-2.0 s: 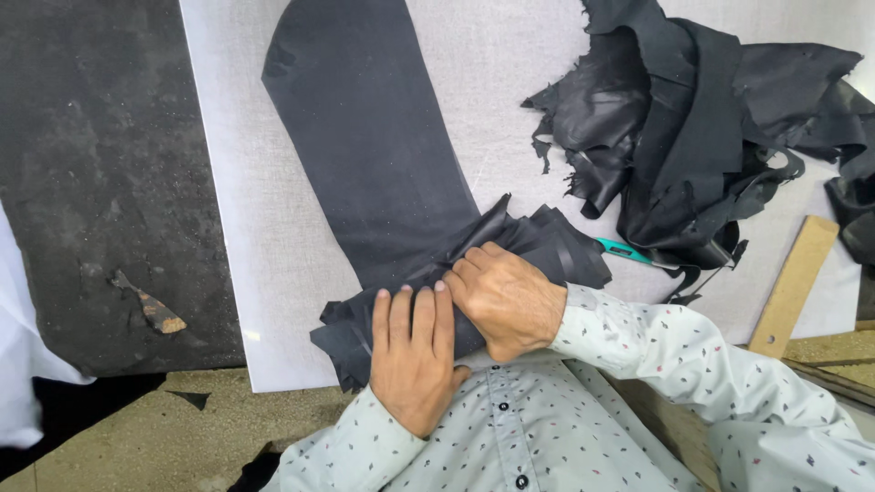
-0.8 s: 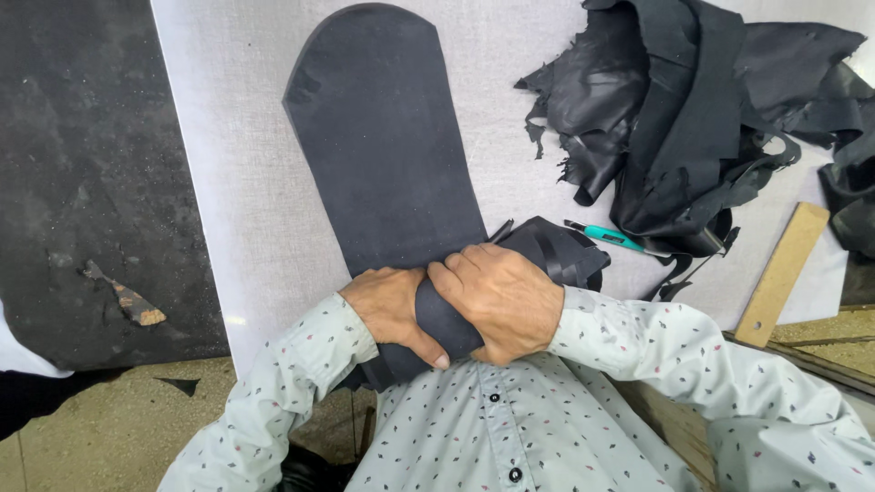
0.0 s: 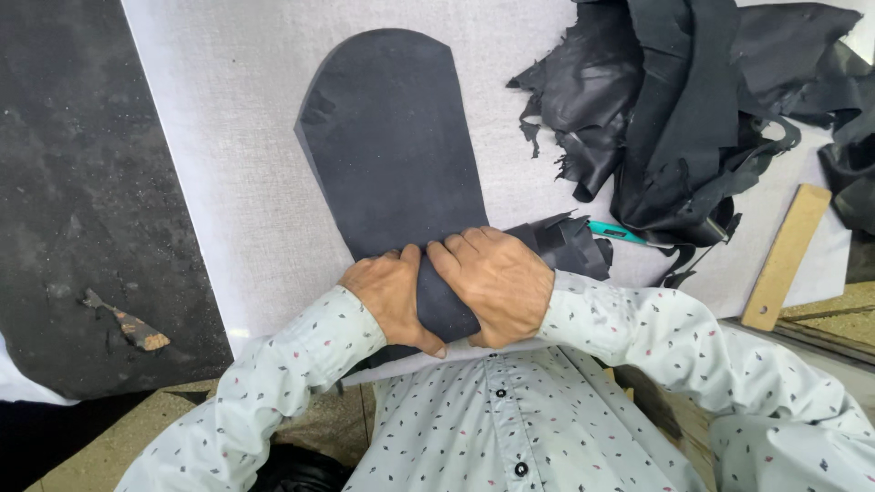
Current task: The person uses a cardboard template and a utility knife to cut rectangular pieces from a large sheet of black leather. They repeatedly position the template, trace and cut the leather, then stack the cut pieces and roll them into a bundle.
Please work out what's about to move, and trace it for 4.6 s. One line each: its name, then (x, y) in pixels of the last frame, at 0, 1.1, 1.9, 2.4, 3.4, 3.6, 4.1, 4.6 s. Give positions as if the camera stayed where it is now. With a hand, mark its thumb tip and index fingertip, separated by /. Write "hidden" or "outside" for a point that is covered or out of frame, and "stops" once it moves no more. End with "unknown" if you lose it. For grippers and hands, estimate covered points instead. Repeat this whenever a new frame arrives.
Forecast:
rolled bundle of black leather pieces: (444, 294) (466, 318) (468, 323) (439, 308) (456, 266) (460, 263) (445, 245) (420, 245)
left hand: (436, 361)/(406, 268) (446, 380)/(429, 287) (443, 364)/(438, 274) (411, 345)/(381, 252) (431, 329)/(422, 223) (428, 308)/(444, 217) (442, 284)/(429, 227) (437, 290)/(423, 236)
right hand: (471, 333)/(438, 246) (495, 359)/(481, 286) (484, 362)/(456, 282) (449, 342)/(410, 258) (473, 324)/(458, 225) (475, 325)/(455, 229) (461, 299)/(457, 203) (455, 301)/(448, 218)

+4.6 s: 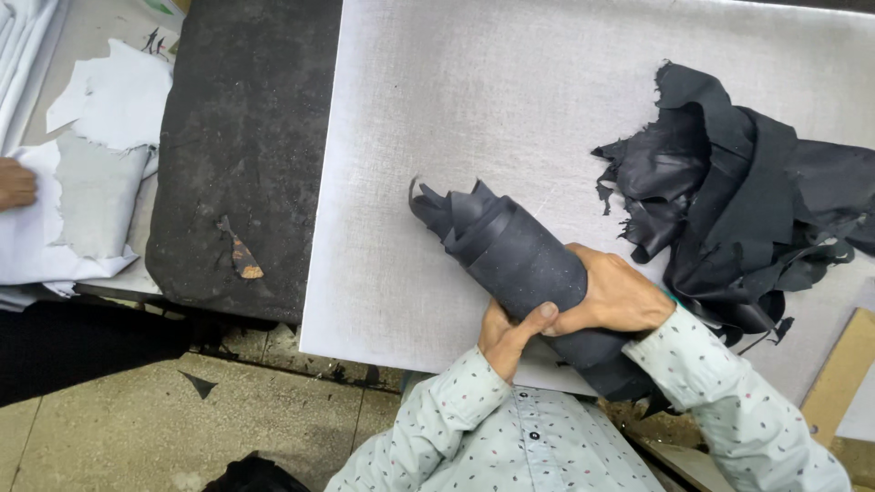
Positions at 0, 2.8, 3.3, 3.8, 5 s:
rolled bundle of black leather pieces: (536, 277) (467, 242) (456, 232) (443, 220) (515, 264)
thin black leather strip: hidden hidden hidden outside (561, 294)
left hand: (551, 308)/(537, 274) (465, 273)/(443, 199) unknown

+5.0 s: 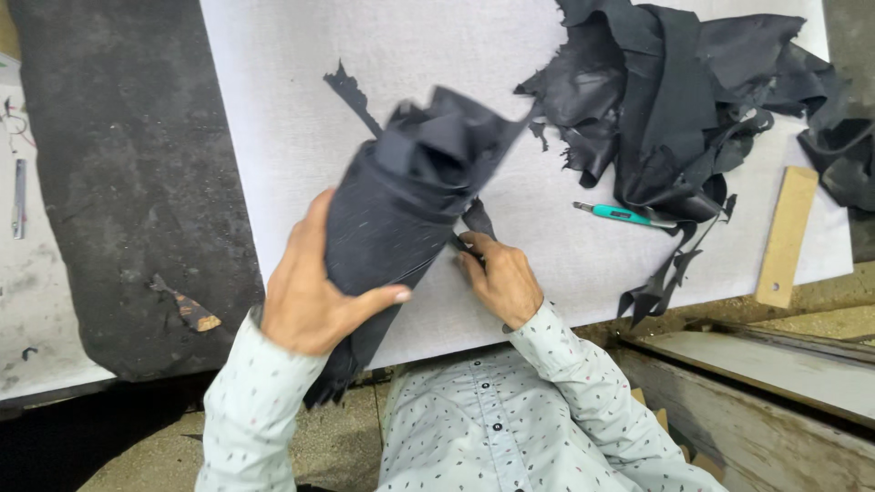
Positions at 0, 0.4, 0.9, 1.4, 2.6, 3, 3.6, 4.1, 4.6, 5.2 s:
rolled bundle of black leather pieces: (387, 230) (408, 210) (419, 223) (441, 218) (430, 214) (395, 227) (394, 234) (394, 233) (408, 241) (421, 238)
thin black leather strip: (458, 241) (447, 261) (453, 263) (412, 168) (458, 204) (431, 214) (430, 226) (425, 242) (442, 245) (451, 242)
left hand: (402, 301)/(332, 195) (438, 253)/(420, 159) (427, 250)/(446, 166) (452, 264)/(437, 143) (448, 225)/(442, 238) (426, 232)/(429, 247) (433, 271)/(421, 253) (414, 259)/(416, 231) (427, 284)/(414, 280) (428, 277)/(425, 270)
right hand: (463, 251)/(465, 232) (471, 296)/(473, 291) (477, 316)/(479, 312) (450, 197)/(443, 183) (467, 212)/(467, 195) (445, 233)/(433, 214) (439, 253)/(426, 238) (434, 245)/(433, 237) (458, 249)/(447, 237) (468, 238)/(466, 228)

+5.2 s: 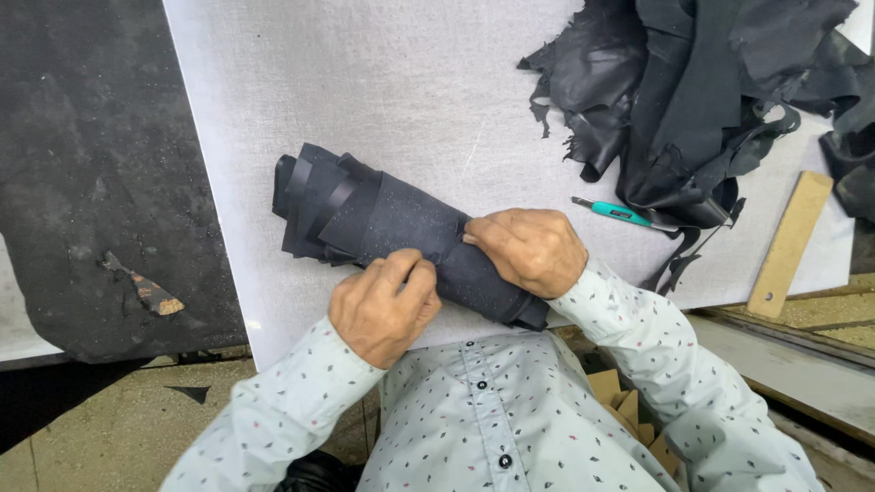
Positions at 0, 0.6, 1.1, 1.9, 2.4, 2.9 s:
rolled bundle of black leather pieces: (417, 235) (417, 237) (424, 236) (420, 231) (402, 237) (389, 228)
thin black leather strip: (451, 243) (446, 256) (457, 250) (434, 275) (404, 289) (401, 278)
left hand: (422, 280)/(418, 274) (417, 289)/(394, 295) (418, 278)/(405, 295) (413, 265)/(428, 282) (397, 300)/(385, 289) (394, 295)/(399, 282)
right hand: (470, 238)/(470, 228) (467, 247)/(472, 239) (482, 237)/(488, 235) (452, 267)/(439, 251) (418, 286)/(413, 275) (413, 288)/(397, 271)

